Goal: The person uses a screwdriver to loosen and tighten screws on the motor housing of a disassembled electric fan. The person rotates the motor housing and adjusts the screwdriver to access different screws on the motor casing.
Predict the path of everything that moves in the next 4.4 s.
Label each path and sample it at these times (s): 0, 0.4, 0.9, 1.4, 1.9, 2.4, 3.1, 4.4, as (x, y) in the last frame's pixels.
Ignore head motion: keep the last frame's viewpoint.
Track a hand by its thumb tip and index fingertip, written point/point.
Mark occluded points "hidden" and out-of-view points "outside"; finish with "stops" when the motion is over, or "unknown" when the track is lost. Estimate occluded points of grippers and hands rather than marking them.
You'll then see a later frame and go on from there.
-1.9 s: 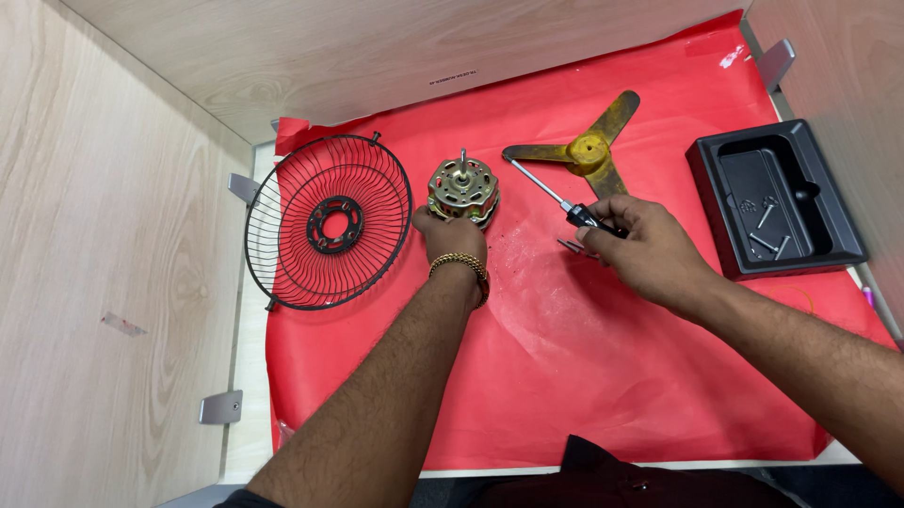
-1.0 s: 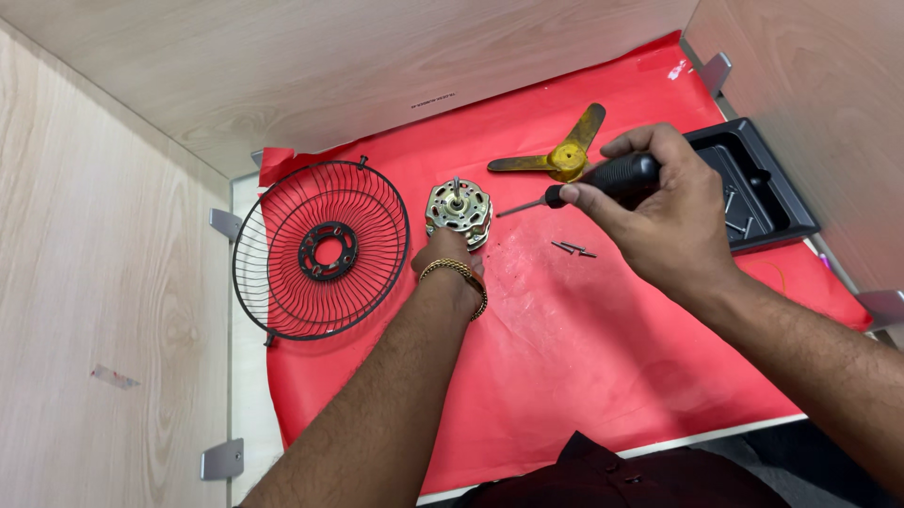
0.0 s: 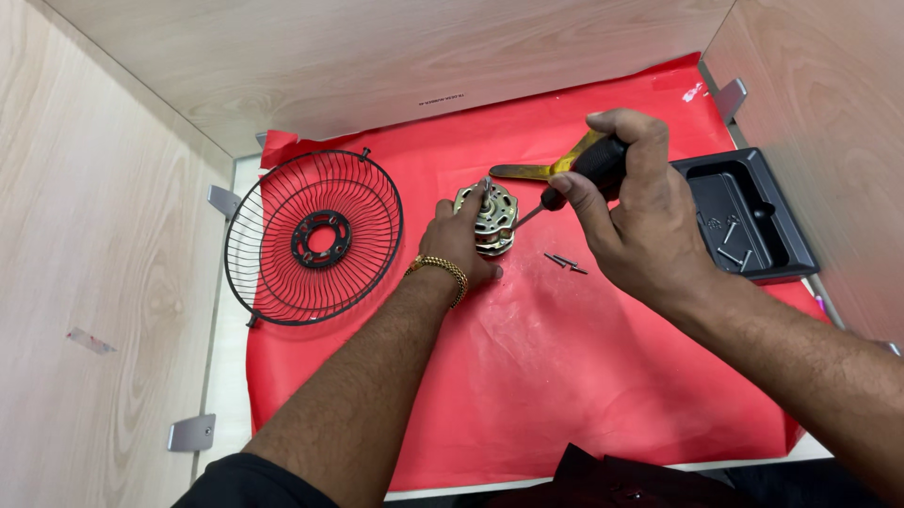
black and yellow screwdriver: (557, 196) (531, 188) (514, 192) (511, 194) (502, 196) (514, 192) (518, 154) (525, 210)
left hand: (498, 274)/(479, 186) (496, 261)/(466, 180) (493, 255)/(467, 177) (490, 253)/(465, 175) (493, 251)/(473, 190) (501, 250)/(483, 183) (511, 254)/(481, 184) (511, 267)/(496, 185)
right hand: (563, 175)/(600, 120) (532, 168)/(563, 119) (520, 171)/(542, 129) (514, 173)/(538, 131) (497, 169)/(500, 125) (507, 166)/(509, 137) (505, 169)/(505, 140) (518, 180)/(539, 169)

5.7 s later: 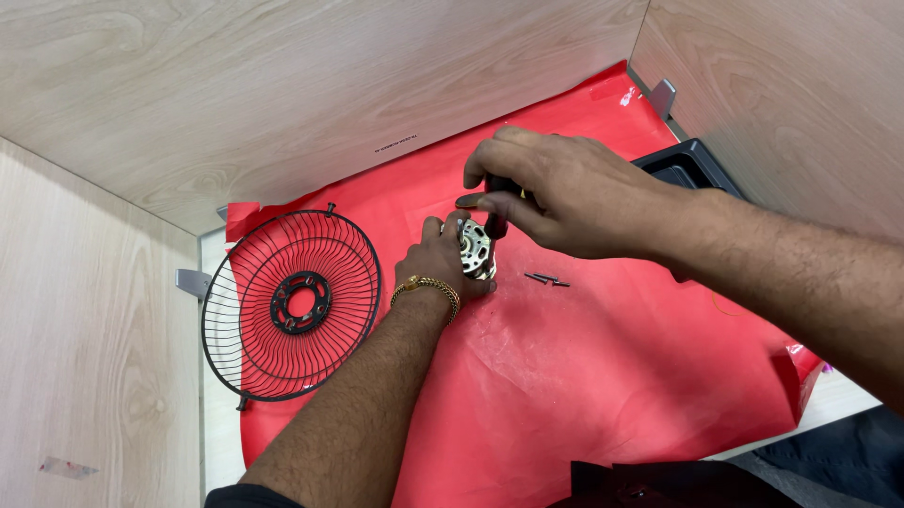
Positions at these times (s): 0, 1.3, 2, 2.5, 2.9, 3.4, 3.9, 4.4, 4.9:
right hand: (485, 205)/(487, 179) (487, 187)/(516, 178) (492, 190)/(517, 173) (485, 182)/(492, 166) (481, 182)/(489, 168) (471, 201)/(497, 176) (477, 176)/(512, 172) (470, 182)/(484, 169) (467, 202)/(468, 178)

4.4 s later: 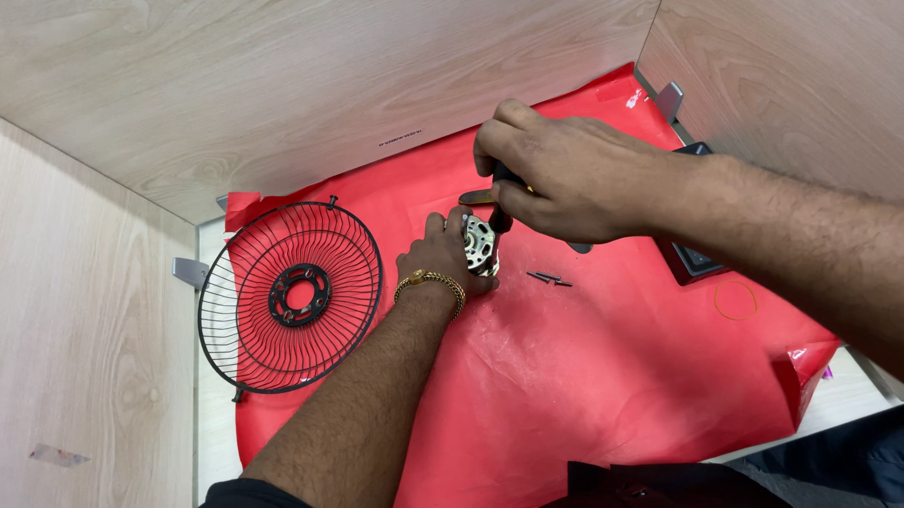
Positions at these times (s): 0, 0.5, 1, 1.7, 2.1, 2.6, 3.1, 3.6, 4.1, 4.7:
right hand: (487, 181)/(501, 168) (483, 201)/(484, 176) (499, 178)/(523, 169) (487, 190)/(511, 163) (490, 185)/(518, 170) (481, 189)/(502, 167) (483, 197)/(505, 189) (488, 191)/(524, 177) (490, 201)/(496, 185) (479, 181)/(505, 166)

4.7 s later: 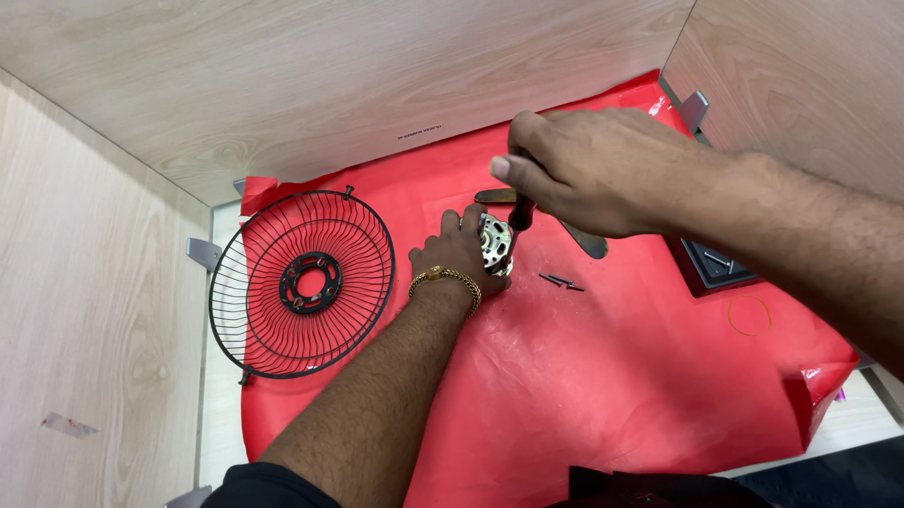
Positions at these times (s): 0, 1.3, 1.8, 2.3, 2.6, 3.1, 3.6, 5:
right hand: (504, 182)/(529, 168) (505, 205)/(504, 186) (528, 197)/(553, 186) (516, 187)/(543, 165) (519, 195)/(547, 177) (509, 190)/(521, 168) (517, 203)/(530, 181) (513, 209)/(509, 183)

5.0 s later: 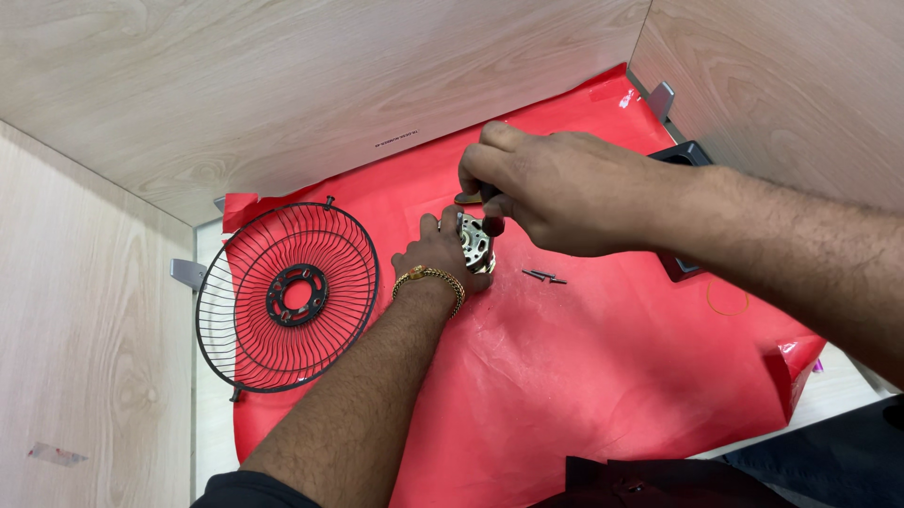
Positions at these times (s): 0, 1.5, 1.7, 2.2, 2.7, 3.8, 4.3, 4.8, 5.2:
right hand: (481, 212)/(476, 186) (475, 209)/(476, 188) (492, 203)/(523, 179) (475, 203)/(476, 180) (485, 214)/(500, 189) (480, 214)/(481, 191) (497, 198)/(525, 174) (474, 187)/(494, 178) (478, 193)/(489, 177)

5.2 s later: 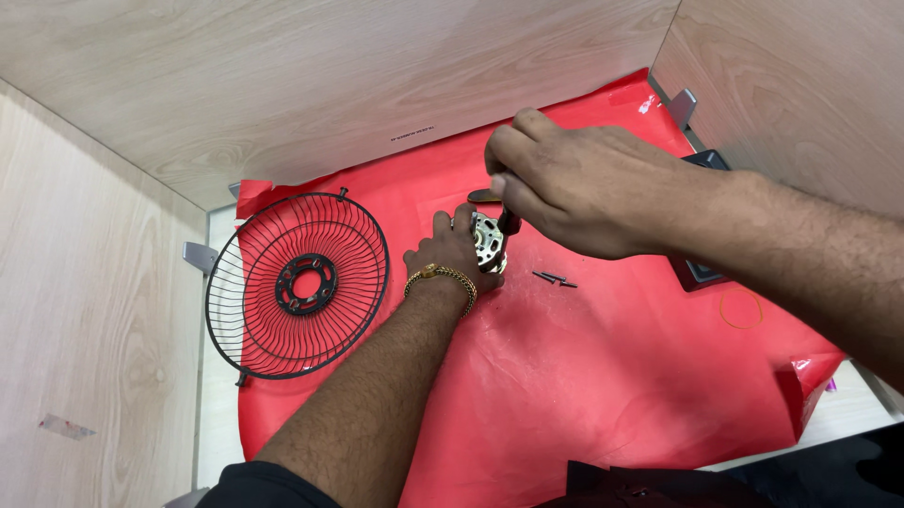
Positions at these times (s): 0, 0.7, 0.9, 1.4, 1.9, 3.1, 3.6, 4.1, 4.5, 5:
black and yellow screwdriver: (510, 222) (515, 227) (514, 233) (524, 222) (519, 214) (508, 197) (511, 192) (506, 221) (509, 202) (498, 222)
left hand: (500, 287)/(465, 209) (503, 286)/(470, 208) (506, 282)/(472, 208) (508, 288)/(470, 208) (509, 279)/(469, 206) (503, 271)/(464, 206) (505, 268)/(462, 201) (496, 264)/(463, 202) (496, 275)/(464, 204) (494, 279)/(462, 205)
right hand: (497, 194)/(508, 178) (508, 208)/(513, 187) (510, 213)/(533, 189) (514, 196)/(550, 185) (494, 196)/(501, 167) (507, 213)/(514, 175) (509, 214)/(530, 173) (499, 208)/(530, 183) (511, 212)/(503, 181) (491, 202)/(509, 175)

